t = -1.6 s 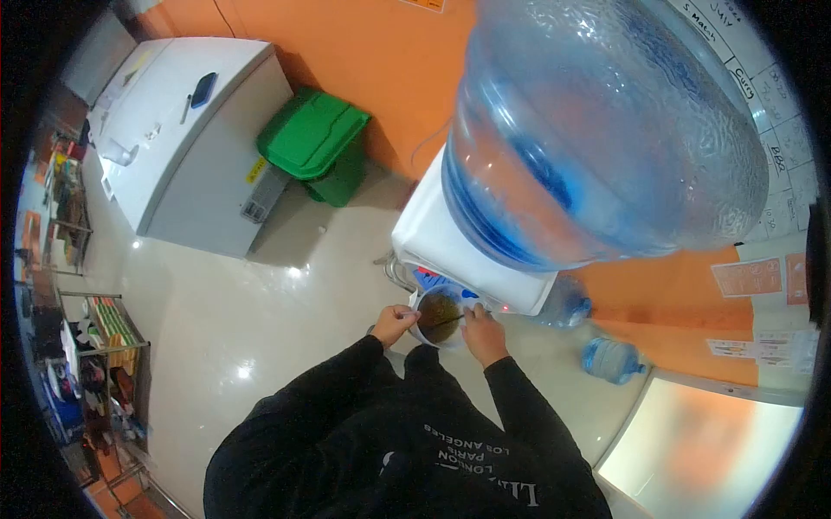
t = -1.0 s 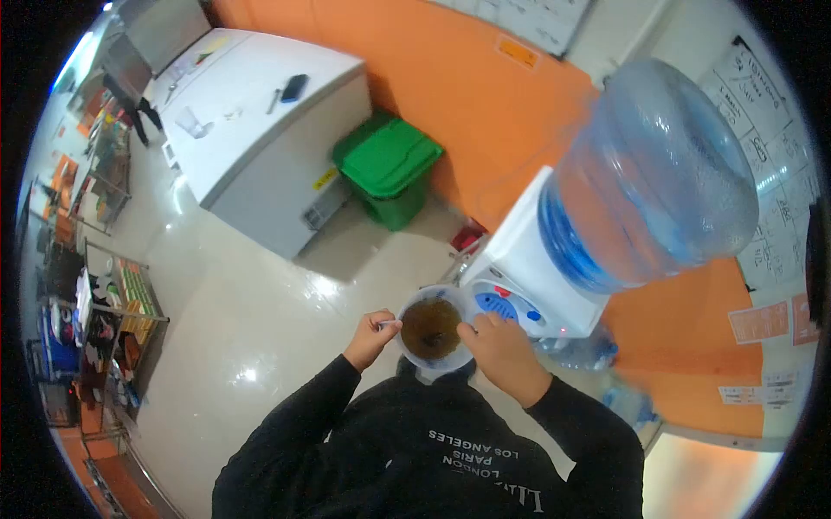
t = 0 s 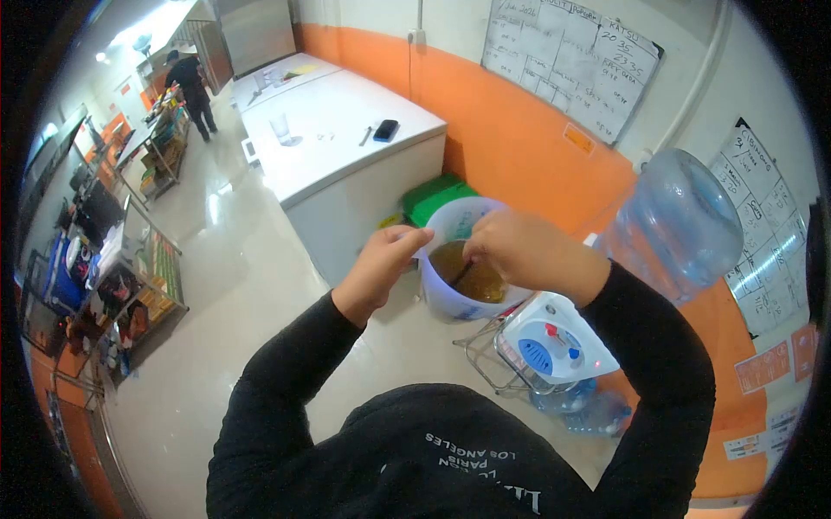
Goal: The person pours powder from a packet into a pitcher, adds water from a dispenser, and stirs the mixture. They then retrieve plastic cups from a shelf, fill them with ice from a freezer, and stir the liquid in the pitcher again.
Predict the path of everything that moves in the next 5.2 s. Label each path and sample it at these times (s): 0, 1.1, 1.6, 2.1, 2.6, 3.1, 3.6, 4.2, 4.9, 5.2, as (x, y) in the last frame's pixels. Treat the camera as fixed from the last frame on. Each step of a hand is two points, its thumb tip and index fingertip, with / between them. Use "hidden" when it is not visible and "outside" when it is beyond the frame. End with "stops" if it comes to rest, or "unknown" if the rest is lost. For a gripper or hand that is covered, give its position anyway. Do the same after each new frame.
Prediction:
translucent measuring pitcher with brown drink: (473, 262) (437, 407) (275, 513) (195, 443) (162, 290) (157, 210) (173, 173) (184, 141) (187, 124) (192, 124)
long dark stirring spoon: (462, 272) (496, 328) (273, 506) (195, 434) (170, 297) (156, 208) (170, 172) (208, 164) stops
clear plastic mug with handle: (280, 128) (280, 128) (280, 128) (280, 128) (280, 128) (280, 128) (280, 128) (283, 128) (263, 89) (264, 85)
left hand: (427, 234)/(432, 246) (323, 388)/(339, 355) (204, 508)/(216, 484) (164, 439)/(177, 442) (144, 295)/(150, 306) (144, 213)/(149, 220) (163, 174)/(160, 183) (172, 145)/(168, 151) (174, 126)/(175, 129) (177, 126)/(179, 129)
right hand: (490, 255)/(481, 258) (510, 345)/(491, 341) (274, 495)/(267, 493) (195, 418)/(193, 419) (174, 279)/(174, 281) (163, 196)/(161, 200) (175, 167)/(176, 167) (281, 123)/(299, 109) (258, 86)/(271, 74) (257, 84)/(268, 72)

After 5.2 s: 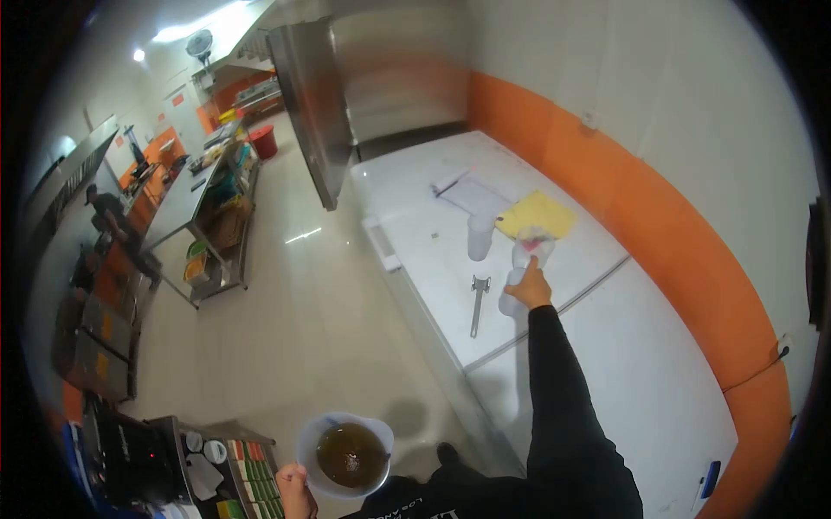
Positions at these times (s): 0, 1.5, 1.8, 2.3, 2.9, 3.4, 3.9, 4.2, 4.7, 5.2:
translucent measuring pitcher with brown drink: (347, 454) (580, 405) (591, 409) (557, 409) (427, 419) (398, 396) (416, 372) (409, 375) (427, 325) (442, 282)
black and blue whiteboard eraser: (710, 479) (710, 479) (709, 479) (637, 350) (546, 274) stops
white marker with black cap: (697, 490) (701, 489) (692, 451) (654, 355) (569, 273) stops
white chest freezer lid: (617, 396) (617, 396) (617, 396) (617, 396) (617, 396) (617, 396) (611, 415) (655, 380) (692, 325) (723, 258)
left hand: (298, 473)/(302, 462) (553, 406)/(543, 392) (565, 405)/(558, 394) (502, 418)/(502, 424) (374, 433)/(376, 437) (341, 388)/(348, 380) (350, 368)/(357, 365) (347, 376)/(351, 372) unknown
right hand: (508, 290)/(535, 257) (694, 491)/(701, 488) (701, 492)/(716, 485) (639, 364)/(647, 354) (557, 267)/(565, 277) (556, 500)/(561, 505) outside outside unknown

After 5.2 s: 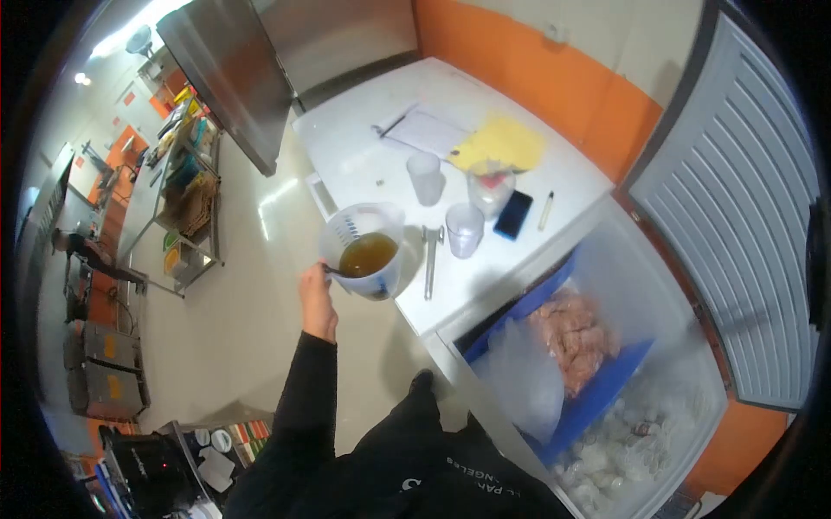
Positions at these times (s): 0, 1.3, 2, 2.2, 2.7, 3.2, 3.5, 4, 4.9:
translucent measuring pitcher with brown drink: (367, 253) (340, 233) hidden hidden hidden hidden hidden hidden hidden
left hand: (322, 254)/(332, 257) (392, 518)/(402, 516) outside outside outside outside outside outside outside

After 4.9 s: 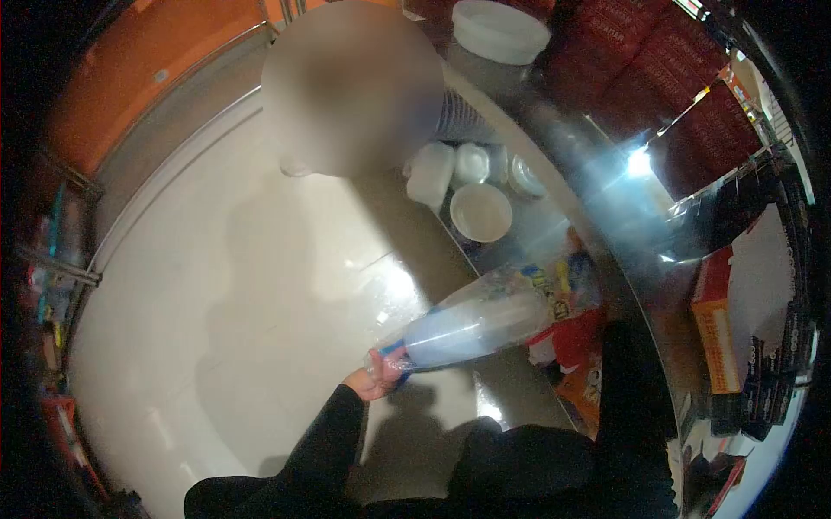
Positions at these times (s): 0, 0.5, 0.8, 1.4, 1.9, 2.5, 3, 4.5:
blue and clear sleeve of plastic cups: (467, 324) (488, 296) (487, 298) (484, 296) (487, 290) (561, 249) hidden hidden
clear disposable plastic cup: hidden hidden hidden hidden (460, 327) (479, 433) hidden hidden
left hand: (373, 352)/(407, 352) (449, 336)/(453, 334) (463, 323)/(465, 323) (469, 326)/(468, 323) (452, 338)/(448, 337) (455, 432)/(438, 426) unknown
right hand: (558, 280)/(560, 244) (579, 266)/(587, 230) (525, 296)/(516, 252) (484, 330)/(465, 284) (504, 313)/(490, 271) (509, 446)/(489, 375) unknown

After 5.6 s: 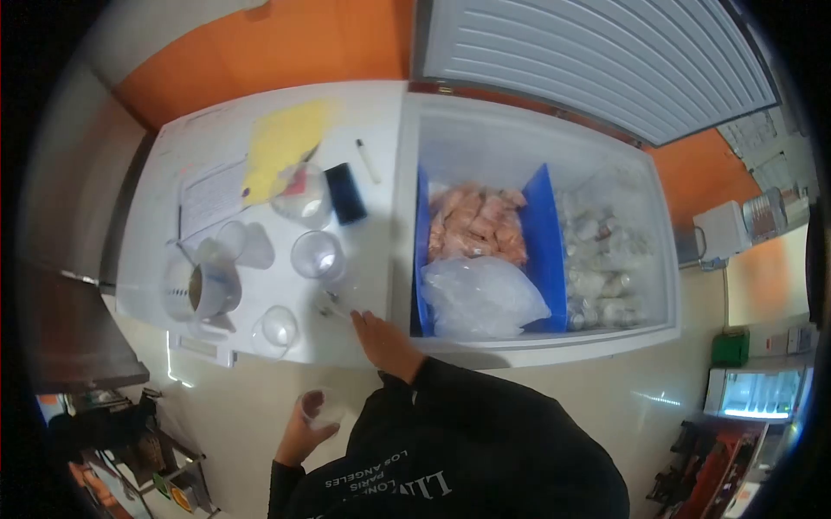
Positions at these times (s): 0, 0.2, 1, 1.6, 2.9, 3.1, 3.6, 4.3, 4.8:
clear disposable plastic cup: (325, 410) (350, 387) (441, 336) (433, 349) (445, 310) (444, 309) (426, 305) stops
metal meat mallet: (340, 310) (472, 298) (512, 235) hidden (377, 140) stops
translucent plastic bag of ice: (480, 297) (480, 297) (480, 297) (480, 297) (466, 280) (474, 268) (492, 270) (479, 281) (479, 286)
left hand: (338, 427)/(319, 394) (367, 407)/(349, 372) (464, 350)/(435, 328) (454, 359)/(425, 339) (456, 323)/(444, 304) (451, 311)/(451, 308) (428, 303)/(431, 300) (438, 300)/(432, 300) (435, 303)/(430, 299)
right hand: (371, 334)/(363, 315) (490, 315)/(486, 306) (522, 267)/(519, 264) (478, 266)/(477, 264) (451, 259)/(448, 254) (448, 315)/(437, 311) (477, 288)/(476, 285) (438, 296)/(438, 289) (455, 299)/(442, 287)

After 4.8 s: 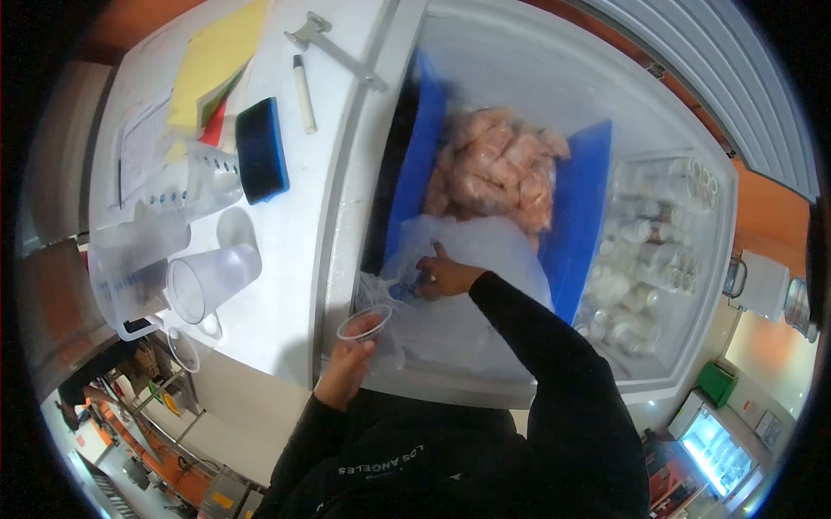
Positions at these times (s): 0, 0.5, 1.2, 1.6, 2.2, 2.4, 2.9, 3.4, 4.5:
clear disposable plastic cup: (371, 333) (379, 335) (379, 338) (378, 340) (381, 350) (383, 353) (429, 327) (489, 335) (339, 388)
metal ice scoop: hidden hidden hidden (419, 267) (419, 269) (418, 276) (496, 280) (560, 372) hidden
left hand: (372, 341)/(374, 318) (381, 345)/(380, 320) (364, 342)/(388, 321) (388, 361)/(381, 321) (391, 377)/(377, 328) (396, 382)/(376, 332) (440, 363)/(421, 302) (507, 365)/(485, 293) (368, 407)/(320, 357)
right hand: (429, 292)/(416, 269) (416, 252)/(410, 243) (419, 260)/(416, 252) (413, 254)/(406, 245) (413, 246)/(401, 233) (428, 265)/(414, 250) (534, 281)/(511, 251) (623, 361)/(626, 336) (429, 282)/(429, 261)

